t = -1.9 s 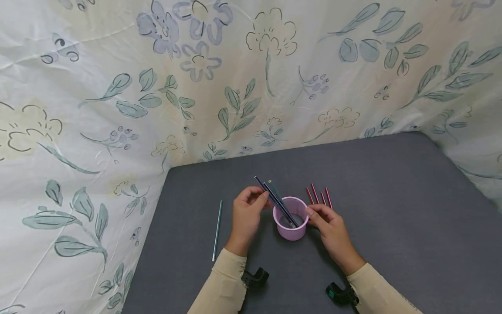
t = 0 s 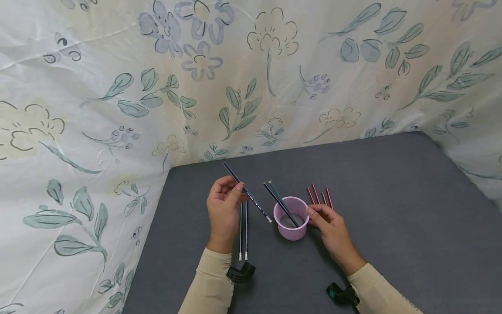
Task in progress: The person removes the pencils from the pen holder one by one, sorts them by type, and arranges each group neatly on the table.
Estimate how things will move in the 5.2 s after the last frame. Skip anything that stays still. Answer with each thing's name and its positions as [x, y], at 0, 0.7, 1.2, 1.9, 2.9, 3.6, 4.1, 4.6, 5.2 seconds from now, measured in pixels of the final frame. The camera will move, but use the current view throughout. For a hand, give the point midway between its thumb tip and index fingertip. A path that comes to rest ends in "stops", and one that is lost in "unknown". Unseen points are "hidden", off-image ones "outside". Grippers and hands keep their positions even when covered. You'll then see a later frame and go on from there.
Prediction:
dark blue pencil: [247, 192] [242, 199] [240, 207] [235, 221] [238, 230] stops
left hand: [241, 183] [237, 188] [237, 195] [235, 206] [238, 215] [238, 213] [243, 209] [250, 203] [268, 200]

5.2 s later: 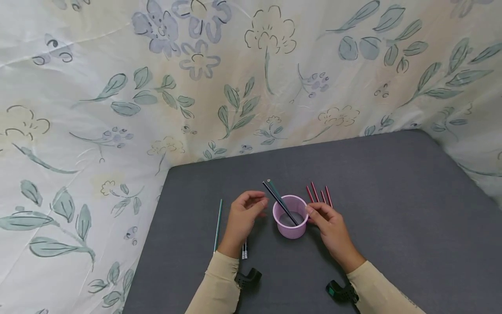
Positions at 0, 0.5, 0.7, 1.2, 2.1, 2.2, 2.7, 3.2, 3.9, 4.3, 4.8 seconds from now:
dark blue pencil: [280, 203] [280, 203] [281, 205] [279, 204] [270, 204] [268, 203] [260, 198] [249, 193] [239, 195] [233, 200] [231, 207]
left hand: [268, 198] [275, 199] [276, 200] [275, 198] [264, 197] [263, 196] [253, 189] [238, 184] [227, 184] [226, 186] [226, 192]

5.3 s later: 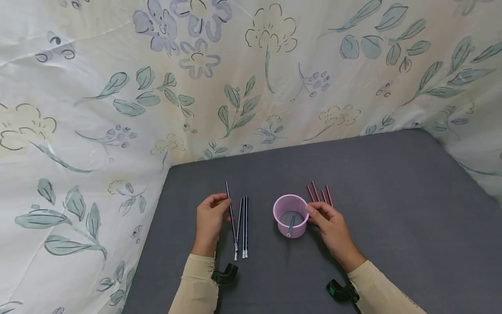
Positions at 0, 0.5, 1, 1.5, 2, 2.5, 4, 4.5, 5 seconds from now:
dark blue pencil: [231, 216] [231, 225] [235, 227] [231, 228] [238, 229] stops
left hand: [230, 199] [231, 209] [235, 211] [233, 211] [237, 211] [238, 210] [278, 218] [292, 226] [294, 230]

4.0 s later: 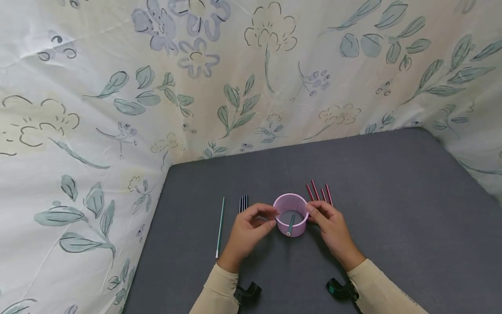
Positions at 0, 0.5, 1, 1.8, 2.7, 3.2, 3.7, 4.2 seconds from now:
green pencil: [291, 224] [291, 224] [291, 226] [276, 208] [245, 204] [238, 207] [228, 216] [218, 223]
left hand: [278, 218] [293, 226] [294, 229] [274, 206] [242, 190] [237, 192] [230, 198] [220, 206]

